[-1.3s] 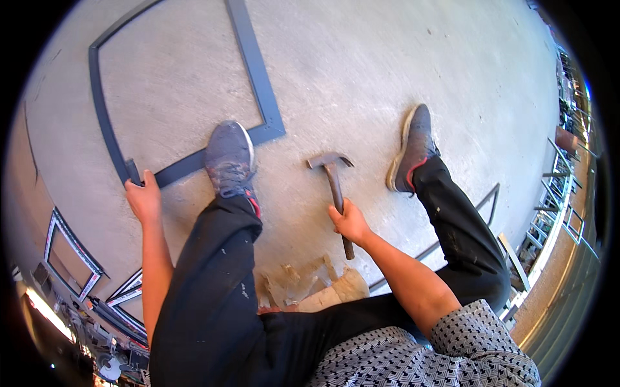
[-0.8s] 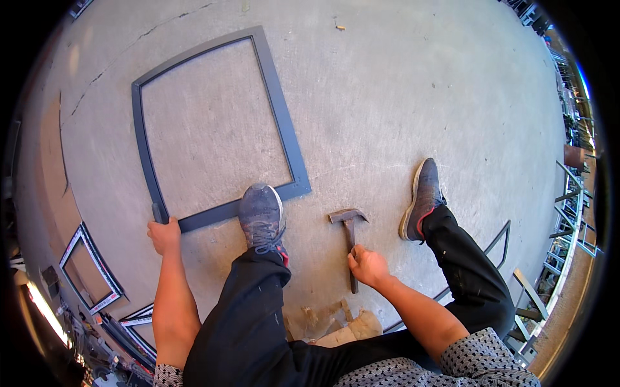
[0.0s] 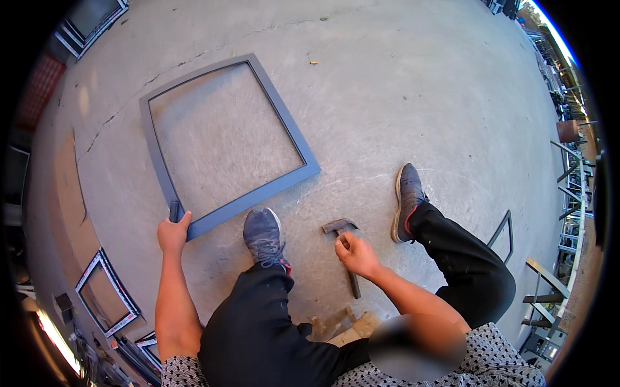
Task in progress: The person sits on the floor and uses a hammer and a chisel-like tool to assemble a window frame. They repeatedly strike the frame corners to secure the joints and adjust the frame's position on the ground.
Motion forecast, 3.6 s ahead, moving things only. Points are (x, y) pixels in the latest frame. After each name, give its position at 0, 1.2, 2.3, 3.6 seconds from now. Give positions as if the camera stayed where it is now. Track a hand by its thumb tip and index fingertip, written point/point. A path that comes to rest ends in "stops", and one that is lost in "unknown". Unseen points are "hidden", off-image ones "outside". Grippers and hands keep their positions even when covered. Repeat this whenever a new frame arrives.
square dark gray window frame: (226, 143) (316, 84) (565, 183) (473, 319)
gray-handled chisel tool: (174, 213) (290, 110) (373, 147) (276, 120)
left hand: (189, 213)/(180, 225) (357, 77)/(329, 118) (408, 161)/(360, 175) (299, 136)/(271, 141)
right hand: (337, 242)/(342, 245) (344, 167)/(352, 160) (571, 193)/(559, 178) (446, 330)/(448, 331)

